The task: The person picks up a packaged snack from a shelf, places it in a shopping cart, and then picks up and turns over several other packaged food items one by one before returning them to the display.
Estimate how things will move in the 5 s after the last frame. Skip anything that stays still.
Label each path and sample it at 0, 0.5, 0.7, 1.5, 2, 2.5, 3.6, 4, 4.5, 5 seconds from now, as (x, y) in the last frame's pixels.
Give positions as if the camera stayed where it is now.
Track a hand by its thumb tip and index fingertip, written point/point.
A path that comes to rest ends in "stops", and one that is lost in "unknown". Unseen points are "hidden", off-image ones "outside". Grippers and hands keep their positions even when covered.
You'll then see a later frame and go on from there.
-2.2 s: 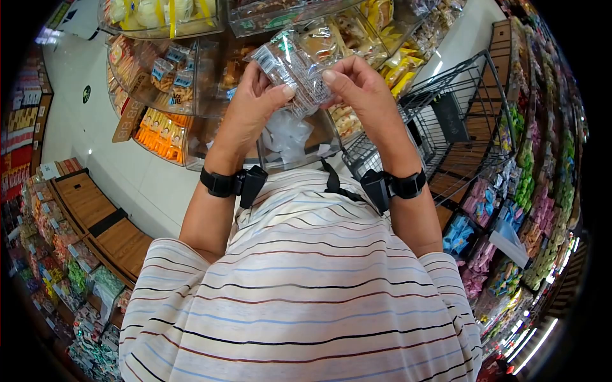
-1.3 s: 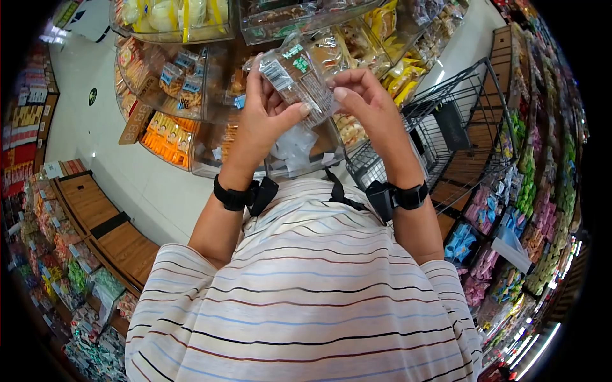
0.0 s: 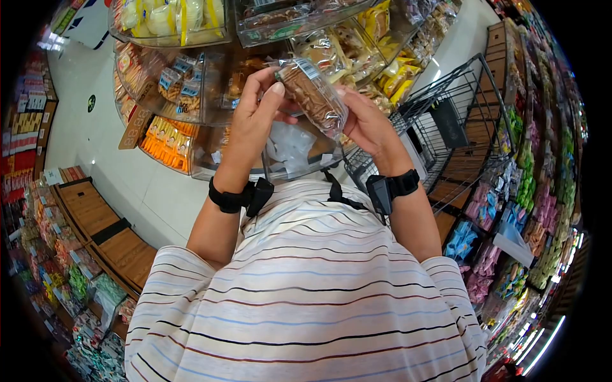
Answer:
brown cake in clear wrapper with green label: (311, 95) (307, 88) (300, 83) (292, 76) (302, 75) (309, 75) (309, 96) (304, 105) (307, 110) (310, 111)
left hand: (277, 85)/(283, 71) (290, 80)/(288, 66) (287, 79)/(284, 64) (274, 77)/(275, 64) (275, 75)/(286, 65) (284, 73)/(291, 61) (307, 71)/(311, 67) (306, 86)/(309, 71) (312, 93)/(314, 74) (315, 95)/(317, 74)
right hand: (341, 90)/(323, 89) (338, 89)/(328, 87) (332, 88)/(327, 82) (329, 86)/(325, 69) (341, 83)/(333, 68) (350, 81)/(341, 68) (317, 118)/(318, 128) (314, 126)/(309, 137) stops

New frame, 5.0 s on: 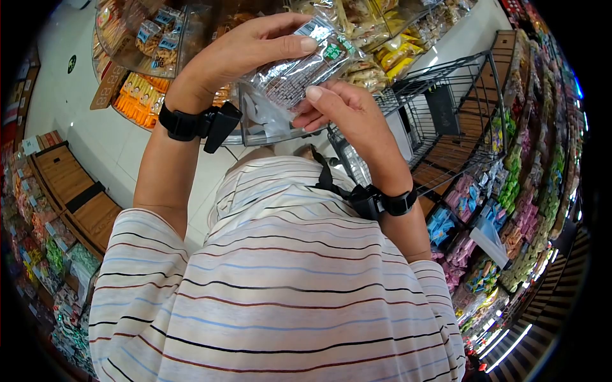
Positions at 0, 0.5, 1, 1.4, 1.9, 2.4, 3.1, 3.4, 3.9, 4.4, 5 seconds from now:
brown cake in clear wrapper with green label: (303, 68) (296, 66) (293, 65) (300, 62) (310, 57) (310, 57) (312, 44) (311, 39) (308, 41) stops
left hand: (313, 48)/(317, 28) (305, 46)/(312, 26) (304, 43)/(310, 27) (307, 36)/(310, 29) (310, 19)/(320, 22) (314, 22)/(320, 22) (305, 21)/(303, 12) (293, 21)/(291, 9) (283, 22)/(288, 18) (274, 18)/(285, 21) (266, 18)/(285, 22)
right hand: (311, 89)/(299, 103) (300, 93)/(294, 101) (296, 92)/(291, 97) (300, 85)/(299, 99) (312, 80)/(305, 92) (313, 79)/(306, 91) (324, 71)/(321, 75) (332, 67)/(328, 62) (334, 63)/(330, 59) (338, 62)/(329, 54) (341, 58)/(329, 50)

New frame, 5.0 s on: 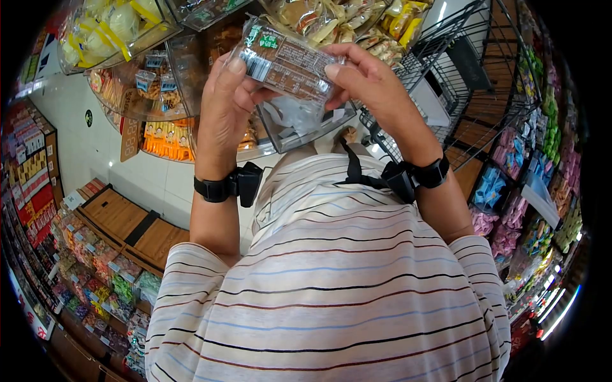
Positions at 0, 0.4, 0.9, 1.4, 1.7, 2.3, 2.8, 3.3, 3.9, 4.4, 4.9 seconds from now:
brown cake in clear wrapper with green label: (288, 62) (287, 63) (291, 65) (299, 62) (301, 60) (299, 46) (337, 51) (320, 45) (307, 60) (351, 104) (407, 161)
left hand: (232, 58)/(258, 47) (232, 58)/(259, 49) (238, 64)/(253, 54) (249, 61)/(260, 48) (263, 63)/(263, 44) (288, 56)/(265, 33) (317, 99)/(314, 58) (306, 77)/(305, 68) (269, 79)/(277, 70) (290, 141)/(278, 101) (362, 165)/(342, 119)
right hand: (330, 68)/(318, 56) (331, 67)/(318, 56) (335, 69)/(321, 56) (345, 67)/(330, 55) (346, 65)/(332, 52) (346, 46)/(327, 50) (356, 27)/(326, 26) (337, 20)/(309, 18) (338, 34)/(318, 30) (411, 104)/(376, 61) (443, 176)/(419, 146)

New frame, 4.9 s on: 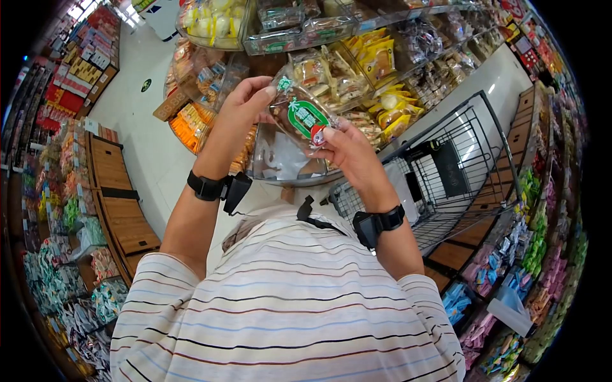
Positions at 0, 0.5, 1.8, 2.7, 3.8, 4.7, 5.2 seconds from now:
brown cake in clear wrapper with green label: (302, 115) (311, 124) (288, 89) (310, 88) (321, 87) (311, 72) (310, 76)
brown cake in clear wrapper with barcode: (279, 17) (279, 17) (279, 17) (288, 11) outside (272, 39) (257, 36)
left hand: (268, 89)/(273, 82) (267, 91)/(280, 85) (272, 58)/(276, 60) (281, 22)/(282, 7) outside (260, 34)/(271, 34) (251, 37)/(258, 30)
right hand: (327, 129)/(319, 119) (336, 144)/(326, 128) (292, 87)/(291, 84) (316, 82)/(315, 82) (328, 81)/(326, 82) (325, 65)/(315, 68) (322, 67)/(313, 68)

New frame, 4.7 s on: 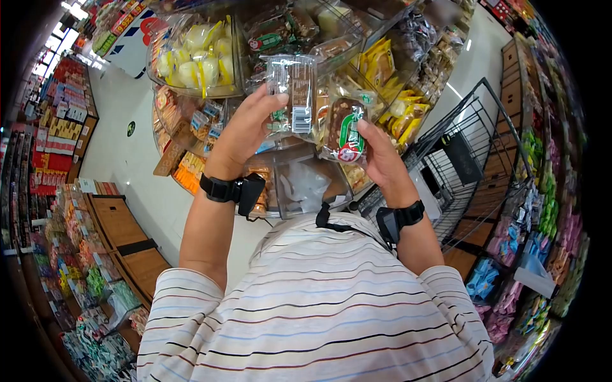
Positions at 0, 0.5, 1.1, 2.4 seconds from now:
brown cake in clear wrapper with green label: (346, 129) (346, 136) (337, 135) (373, 144)
brown cake in clear wrapper with barcode: (292, 94) (274, 99) (269, 106) (287, 38)
left hand: (280, 95)/(287, 86) (273, 106)/(274, 87) (271, 113)/(270, 92) (282, 55)/(285, 32)
right hand: (362, 122)/(346, 120) (361, 127)/(345, 122) (354, 128)/(339, 125) (383, 140)/(372, 137)

